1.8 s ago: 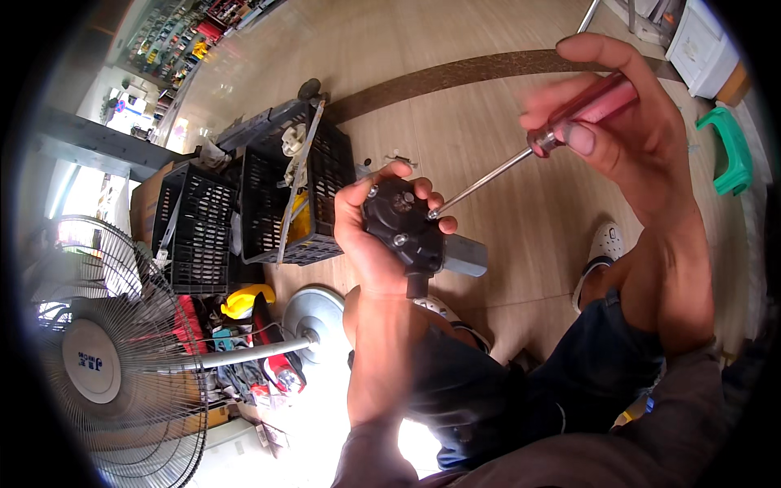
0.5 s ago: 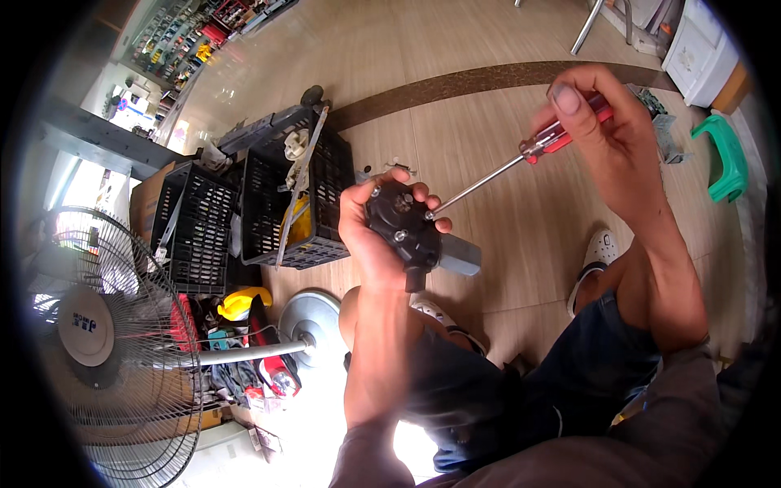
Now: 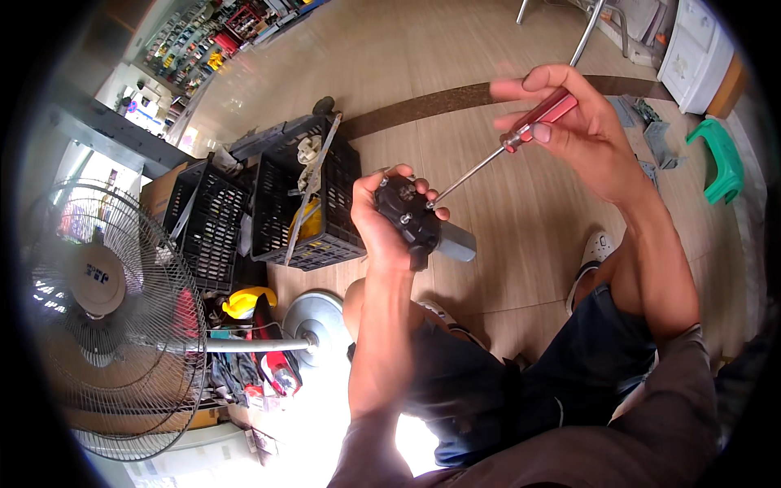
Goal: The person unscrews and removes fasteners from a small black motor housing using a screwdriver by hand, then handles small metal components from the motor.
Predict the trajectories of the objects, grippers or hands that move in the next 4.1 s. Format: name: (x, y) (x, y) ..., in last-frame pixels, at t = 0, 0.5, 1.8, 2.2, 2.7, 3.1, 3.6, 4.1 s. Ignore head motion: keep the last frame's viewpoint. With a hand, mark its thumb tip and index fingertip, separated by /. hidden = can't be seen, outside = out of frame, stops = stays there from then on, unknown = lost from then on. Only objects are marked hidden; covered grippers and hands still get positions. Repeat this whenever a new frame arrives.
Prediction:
right hand: (537, 115)/(527, 85) (534, 133)/(528, 107) (561, 92)/(549, 82) (552, 107)/(541, 93) (554, 108)/(543, 91) (551, 107)/(541, 92) (549, 110)/(540, 93) (552, 108)/(534, 78)

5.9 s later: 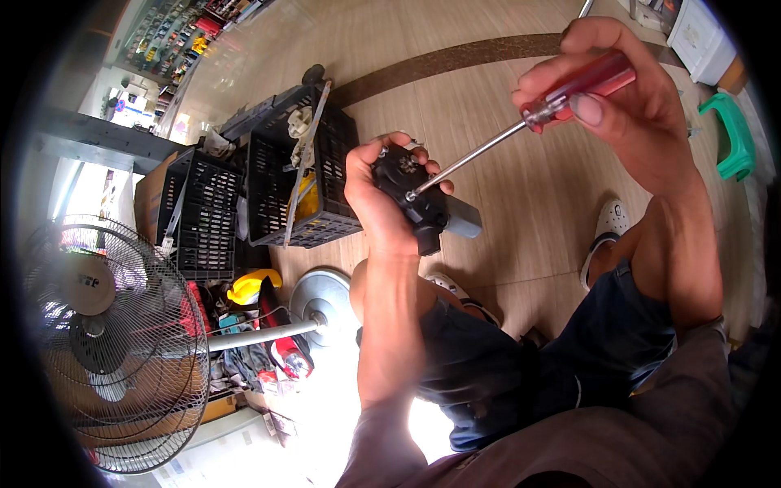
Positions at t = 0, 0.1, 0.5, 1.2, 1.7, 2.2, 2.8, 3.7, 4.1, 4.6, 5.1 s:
black motor housing with gray cylinder: (417, 199) (415, 200) (416, 199) (418, 198) (413, 198) (419, 196) (417, 197) (421, 198) (420, 198) (422, 200) (423, 220)
red-handled screwdriver: (526, 123) (524, 126) (523, 124) (525, 121) (517, 124) (527, 124) (522, 123) (528, 125) (528, 124) (538, 126) (562, 129)
right hand: (597, 93)/(564, 37) (580, 94)/(558, 48) (572, 88)/(554, 46) (569, 120)/(562, 61) (555, 64)/(564, 41) (581, 89)/(575, 46) (553, 72)/(557, 40) (578, 115)/(566, 69) (570, 109)/(558, 65) (582, 91)/(573, 48) (609, 76)/(584, 58)

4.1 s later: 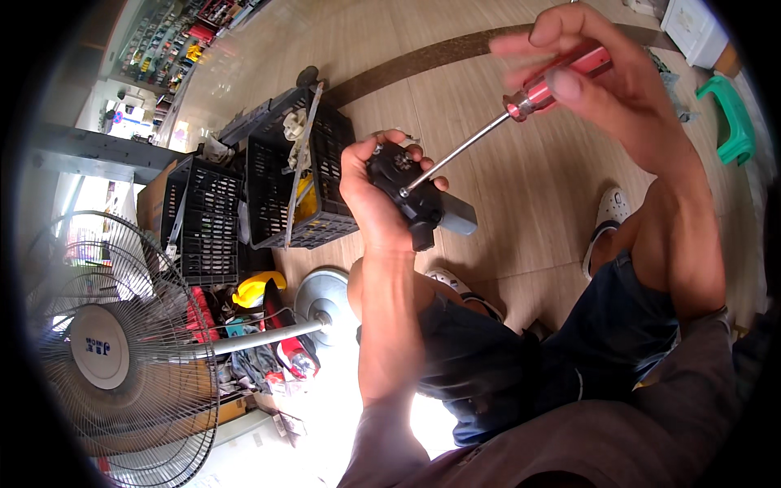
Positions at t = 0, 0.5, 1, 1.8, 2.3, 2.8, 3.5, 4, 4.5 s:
black motor housing with gray cylinder: (411, 194) (412, 196) (412, 217) (410, 177) (385, 170) (404, 150) (464, 148) (456, 156) (456, 158)
red-handled screwdriver: (510, 113) (520, 115) (543, 116) (477, 188) (454, 183) (578, 84) (571, 14) (561, 36) (554, 34)
left hand: (363, 140)/(399, 137) (361, 140)/(398, 138) (346, 152)/(393, 144) (347, 120)/(390, 115) (326, 113)/(371, 106) (357, 84)/(404, 75) (417, 83)/(473, 70) (407, 90)/(458, 80) (409, 91)/(460, 85)
right hand: (552, 96)/(538, 51) (563, 76)/(553, 32) (588, 57)/(563, 42) (439, 221)/(453, 187) (420, 220)/(442, 188) (521, 25)/outside unknown

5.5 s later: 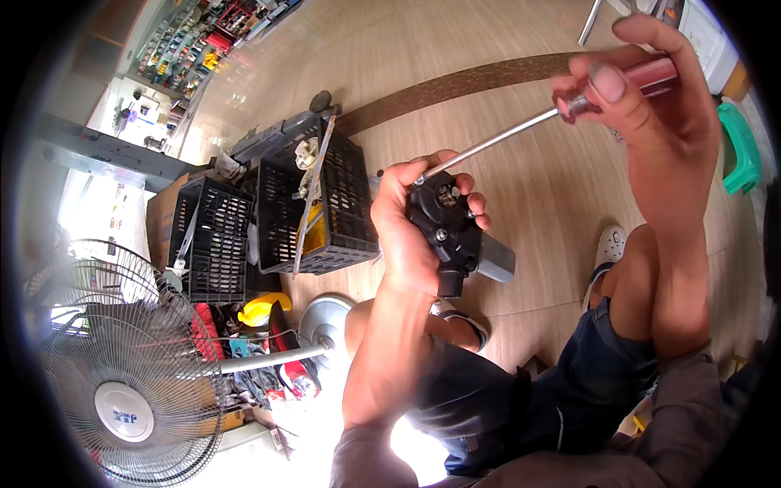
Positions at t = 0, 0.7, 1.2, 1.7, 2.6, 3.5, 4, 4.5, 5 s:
black motor housing with gray cylinder: (451, 232) (441, 238) stops
red-handled screwdriver: (554, 112) (538, 118) (534, 123) (535, 120) (532, 120) (536, 123) (531, 124) (526, 129) (531, 131)
left hand: (410, 161)/(460, 157) (403, 167)/(443, 162) (398, 169)/(443, 168) unknown
right hand: (627, 70)/(607, 23) (615, 100)/(591, 39) (617, 70)/(594, 16) (618, 94)/(588, 37) (615, 56)/(589, 11) (595, 87)/(577, 41) (576, 91)/(590, 25) (608, 112)/(579, 57) (585, 91)/(578, 71)

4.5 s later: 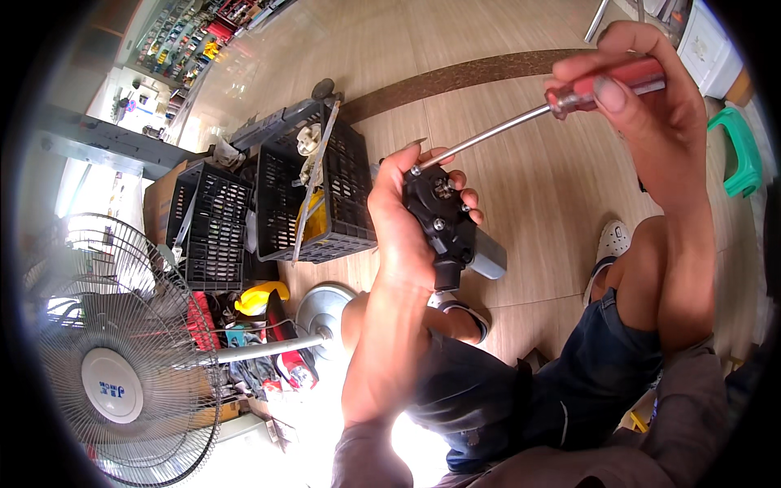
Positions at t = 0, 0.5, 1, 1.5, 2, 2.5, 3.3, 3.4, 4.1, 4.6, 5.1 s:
red-handled screwdriver: (545, 107) (548, 112) (546, 109) (546, 112) (550, 117) (555, 122) (544, 114) (545, 110) (540, 117) (551, 116) (576, 118)
left hand: (406, 149)/(451, 153) (407, 149)/(452, 153) (406, 149)/(451, 154) (404, 150)/(453, 153) (400, 150)/(447, 152) (406, 150)/(446, 155) (397, 151)/(433, 151) (397, 150)/(433, 150) (400, 151)/(436, 153) (407, 152)/(441, 151) (391, 152)/(434, 149)
right hand: (627, 94)/(597, 43) (603, 75)/(594, 57) (609, 100)/(598, 56) (601, 73)/(608, 76) (651, 56)/(616, 37) (632, 55)/(597, 46) (644, 62)/(601, 31) (652, 63)/(606, 28) (647, 71)/(609, 38) (642, 68)/(611, 35) (645, 67)/(623, 37)

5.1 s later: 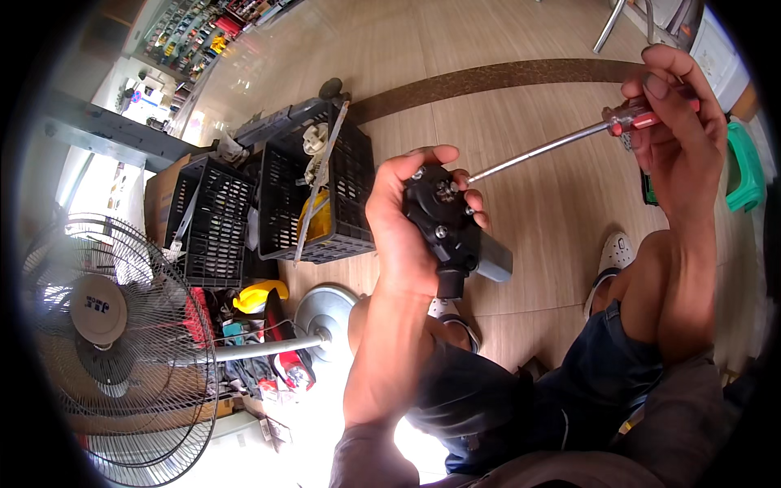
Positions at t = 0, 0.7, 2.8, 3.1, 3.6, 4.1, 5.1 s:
red-handled screwdriver: (593, 128) (585, 145) (594, 154) (594, 153) (596, 153) (595, 153) (588, 144)
left hand: (409, 152)/(452, 151) (393, 153)/(441, 150) stops
right hand: (661, 82)/(641, 51) (639, 92)/(621, 72) (665, 121)/(647, 103) (667, 120)/(648, 103) (668, 123)/(653, 109) (669, 124)/(655, 108) (660, 81)/(634, 45)

